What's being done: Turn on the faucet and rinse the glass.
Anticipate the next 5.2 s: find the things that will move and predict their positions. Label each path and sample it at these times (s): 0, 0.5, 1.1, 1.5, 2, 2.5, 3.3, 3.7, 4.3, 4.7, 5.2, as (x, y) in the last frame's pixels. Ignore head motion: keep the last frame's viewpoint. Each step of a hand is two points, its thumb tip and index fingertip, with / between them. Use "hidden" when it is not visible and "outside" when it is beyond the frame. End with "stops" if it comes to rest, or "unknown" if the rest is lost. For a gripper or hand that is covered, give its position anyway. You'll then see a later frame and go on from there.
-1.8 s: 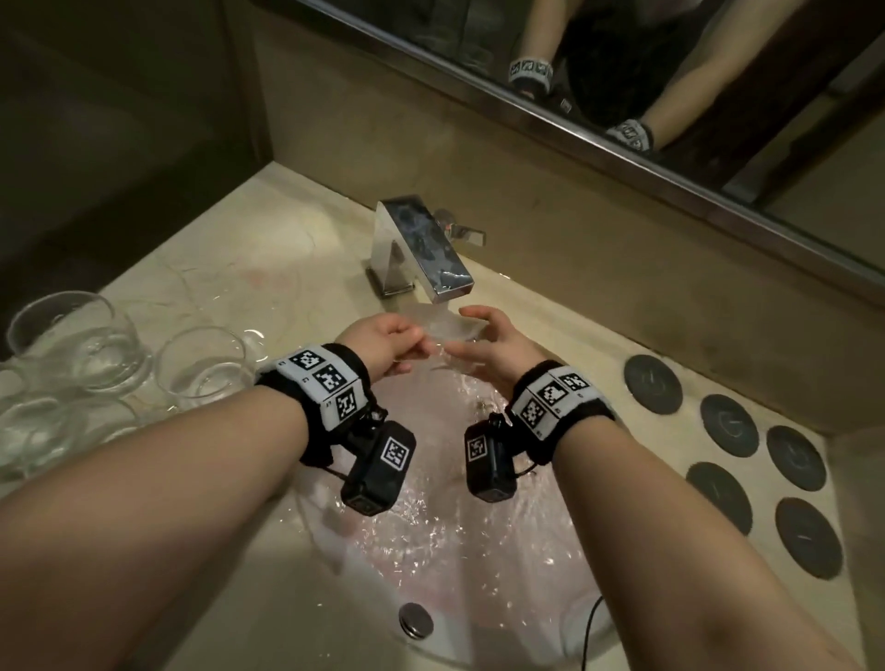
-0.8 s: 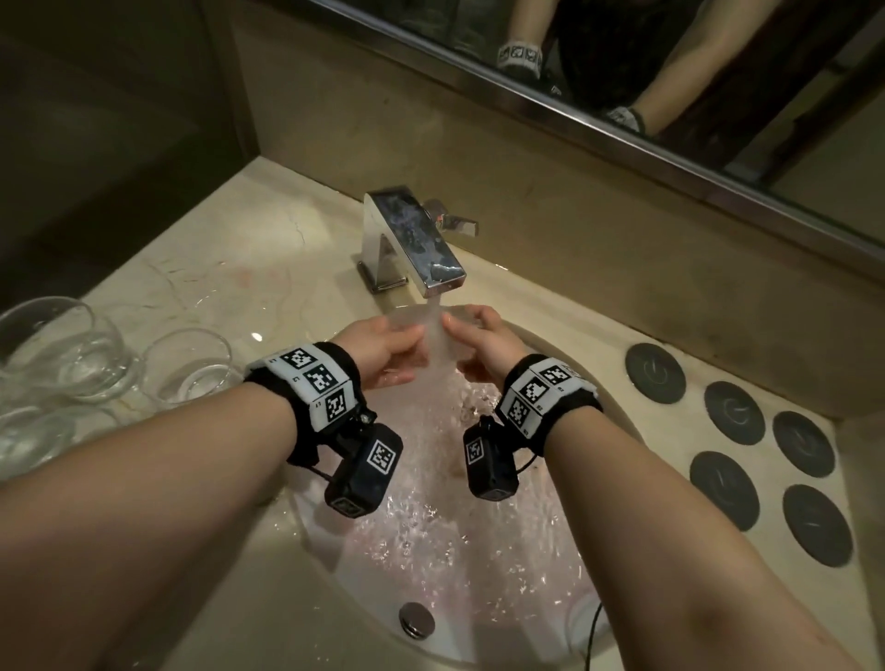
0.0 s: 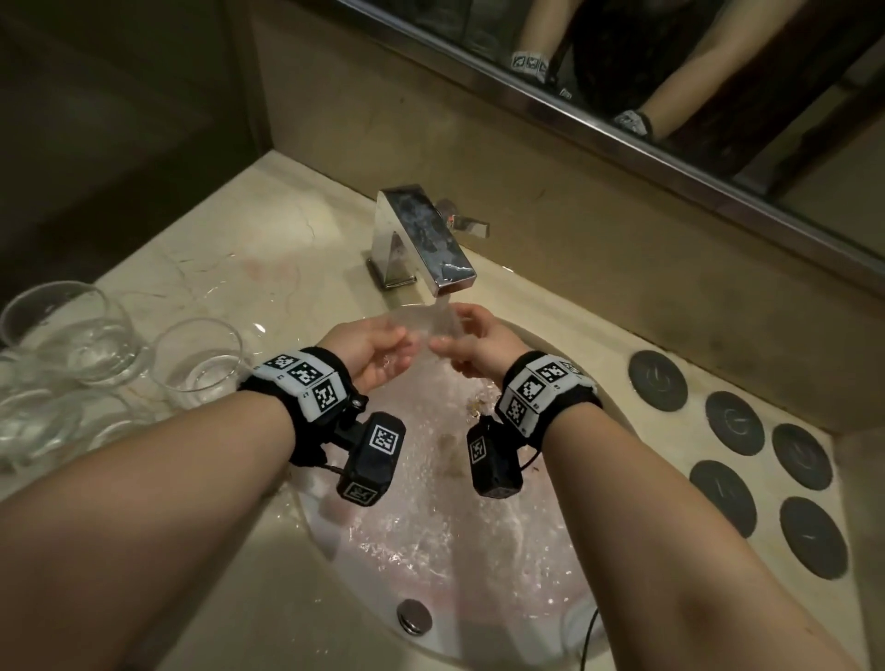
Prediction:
clear drinking glass: (426, 329) (427, 333) (440, 344) (428, 350) (431, 351) (453, 393) (476, 441) (494, 484) (277, 450) (207, 466) (224, 490)
left hand: (405, 333)/(410, 327) (399, 337)/(406, 331) (435, 353)/(442, 355) (423, 357)/(440, 361) (430, 361)/(442, 366) (439, 397)/(453, 401) (392, 457)/(402, 438) (379, 492)/(385, 457) (205, 545)/(192, 555) (168, 532)/(163, 529) (181, 552)/(186, 544)
right hand: (426, 347)/(447, 308) (424, 323)/(460, 305) (486, 307)/(484, 307) (485, 254)/(492, 217) (490, 304)/(480, 266) (484, 448)/(493, 362) (456, 476)/(509, 418) (479, 541)/(513, 462) (287, 523)/(315, 452) (315, 511)/(317, 484) (317, 520)/(311, 499)

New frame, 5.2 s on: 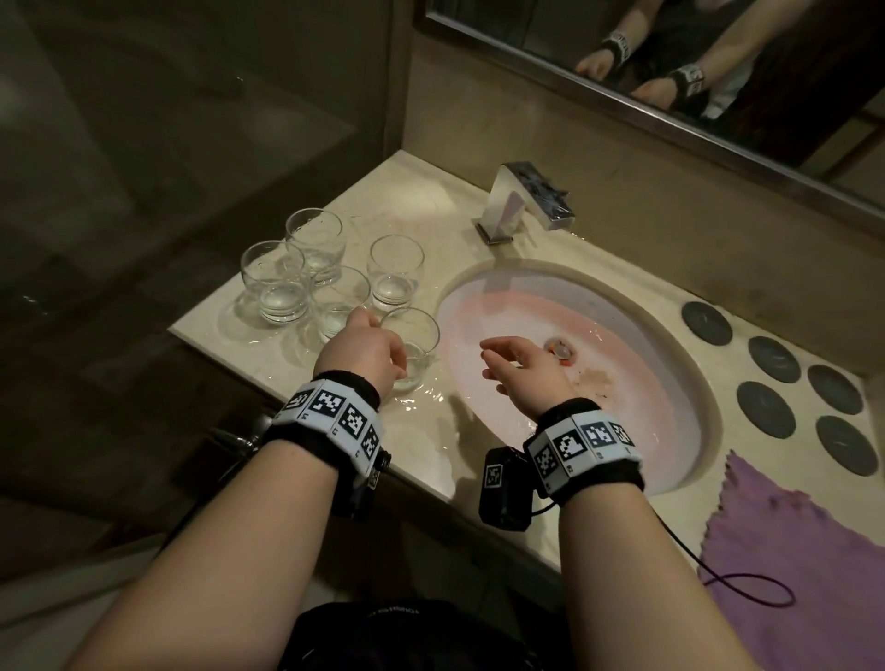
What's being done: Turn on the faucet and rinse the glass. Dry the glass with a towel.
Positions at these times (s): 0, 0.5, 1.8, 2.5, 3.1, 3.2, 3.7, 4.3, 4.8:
clear drinking glass: (408, 347) hidden (397, 343) (397, 343) (396, 328) (396, 326) (466, 336) (633, 300) (662, 286)
purple towel: (794, 567) (794, 567) (868, 542) (573, 410) (620, 326) (638, 323) (667, 328) (853, 333) (746, 262)
left hand: (398, 366)/(398, 365) (461, 328)/(443, 289) (765, 488)/(762, 417) (519, 380)/(524, 335) (433, 356)/(416, 317) (423, 358)/(412, 336) (490, 336)/(487, 334) (634, 286)/(623, 283) (692, 264)/(684, 266)
right hand: (485, 351)/(477, 344) (540, 354)/(531, 345) (851, 458)/(848, 455) (570, 363)/(576, 362) (646, 278)/(596, 284) (639, 287)/(608, 275) (662, 312)/(655, 282) (806, 294)/(807, 279) (711, 250)/(697, 203)

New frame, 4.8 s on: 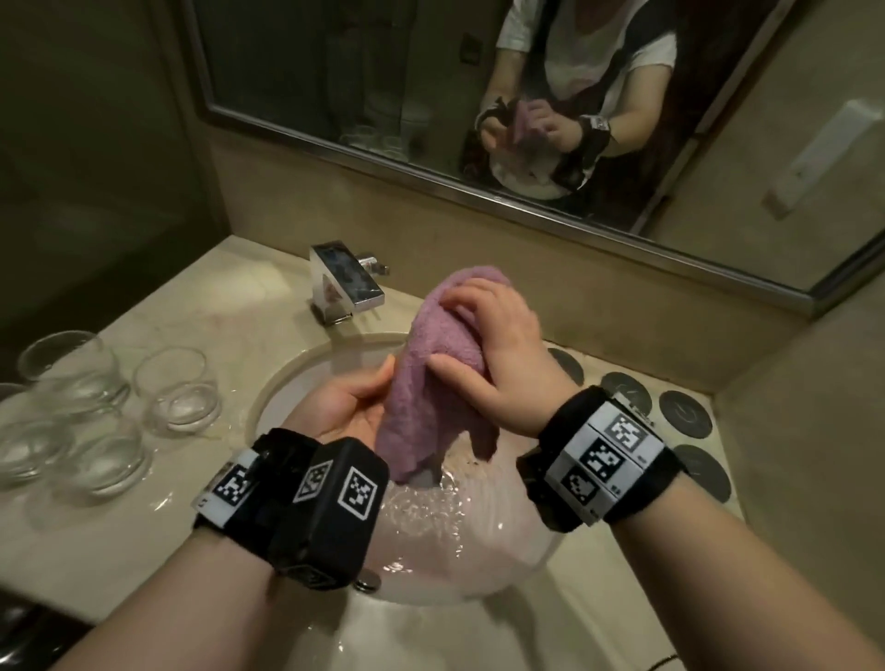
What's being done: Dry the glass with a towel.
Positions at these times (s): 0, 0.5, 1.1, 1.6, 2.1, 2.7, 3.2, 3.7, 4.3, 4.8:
clear drinking glass: (422, 380) (390, 331) (409, 307) (425, 288) (432, 285) (452, 248) (436, 233) (424, 228) (437, 228) (451, 249)
purple towel: (436, 374) (415, 355) (417, 338) (442, 319) (454, 314) (475, 289) (461, 286) (418, 284) (453, 278) (478, 296)
left hand: (415, 368)/(441, 356) (399, 336)/(401, 321) (406, 283)/(437, 302) (405, 253)/(439, 274) (427, 283)/(446, 293) (450, 258)/(457, 264) (443, 226)/(456, 256) (405, 198)/(444, 243) (426, 206)/(423, 232) (411, 200)/(445, 192)
right hand: (430, 350)/(435, 291) (443, 276)/(434, 290) (443, 266)/(440, 273) (442, 279)/(449, 255) (487, 243)/(480, 254) (501, 223)/(479, 242) (485, 213)/(474, 219) (422, 257)/(464, 188) (468, 212)/(451, 219) (514, 230)/(482, 222)

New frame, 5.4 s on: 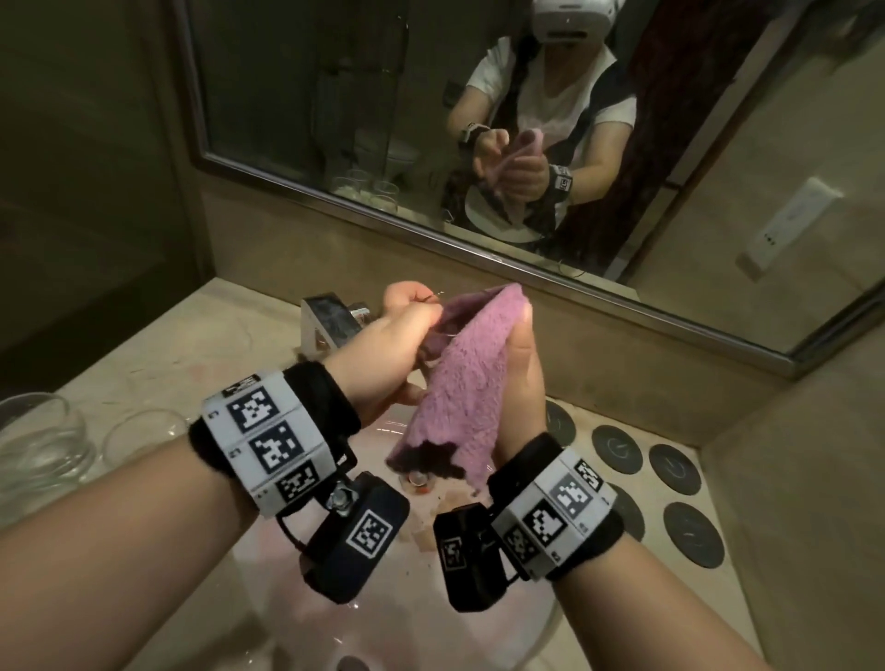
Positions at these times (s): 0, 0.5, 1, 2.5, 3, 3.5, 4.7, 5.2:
clear drinking glass: (449, 336) (455, 387) (510, 383) (497, 354) (528, 375) (493, 342) (407, 341) (386, 340)
purple towel: (467, 385) hidden hidden (512, 375) (535, 385) (558, 396) (492, 347) (447, 348)
left hand: (439, 300)/(447, 293) (473, 379)/(464, 387) (481, 391)/(480, 382) (511, 336)/(511, 367) (539, 379)/(529, 396) (482, 338)/(482, 363) (425, 380)/(406, 314) (364, 313)/(402, 327)

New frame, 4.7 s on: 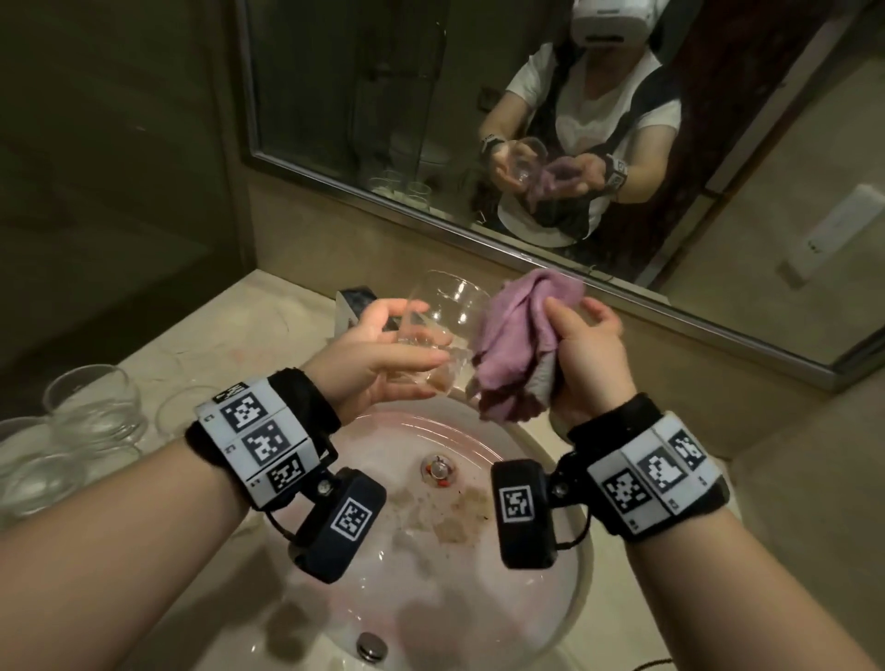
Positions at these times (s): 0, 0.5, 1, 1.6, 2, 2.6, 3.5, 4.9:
clear drinking glass: (440, 329) (419, 328) (447, 342) (467, 340) (489, 335) (496, 323) (512, 327) (447, 364)
purple towel: (520, 340) (479, 334) (461, 351) (483, 350) (503, 337) (514, 323) (547, 338) (612, 336)
left hand: (456, 366)/(440, 304) (401, 300)/(435, 316) (436, 274)/(457, 330) (437, 265)/(479, 358) (456, 278)/(465, 285) (463, 275)/(462, 286) (508, 366)/(492, 265) (468, 416)/(462, 289)
right hand: (542, 298)/(568, 293) (494, 348)/(471, 296) (441, 423)/(421, 348) (464, 391)/(455, 353) (478, 352)/(489, 346) (488, 358)/(495, 326) (539, 343)/(518, 336) (652, 297)/(610, 295)

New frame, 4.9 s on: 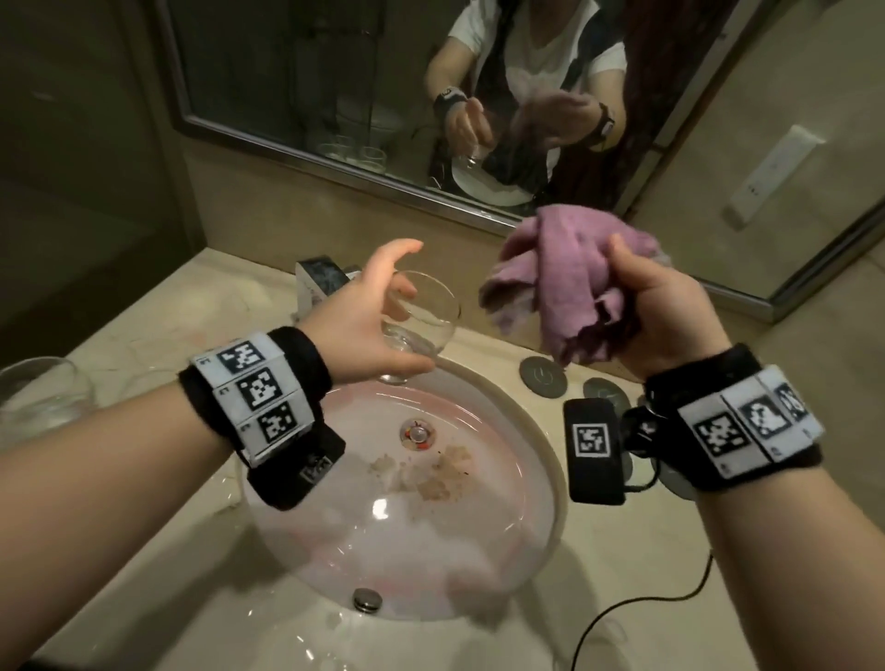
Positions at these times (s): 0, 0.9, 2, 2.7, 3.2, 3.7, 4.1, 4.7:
clear drinking glass: (415, 321) (488, 307) (474, 288) (490, 282) (510, 286) (501, 305) (586, 402) (645, 521)
purple towel: (571, 279) (499, 377) (520, 323) (527, 267) (531, 258) (524, 301) (606, 372) (792, 519)
left hand: (440, 369)/(423, 245) (508, 364)/(507, 237) (495, 294)/(454, 247) (486, 245)/(459, 233) (506, 285)/(465, 243) (524, 322)/(485, 244) (615, 448)/(576, 324) (685, 573)/(639, 476)
right hand: (606, 237)/(567, 239) (517, 304)/(451, 305) (527, 300)/(494, 282) (539, 252)/(517, 224) (561, 241)/(510, 232) (553, 273)/(502, 265) (636, 335)/(589, 333) (848, 498)/(824, 498)

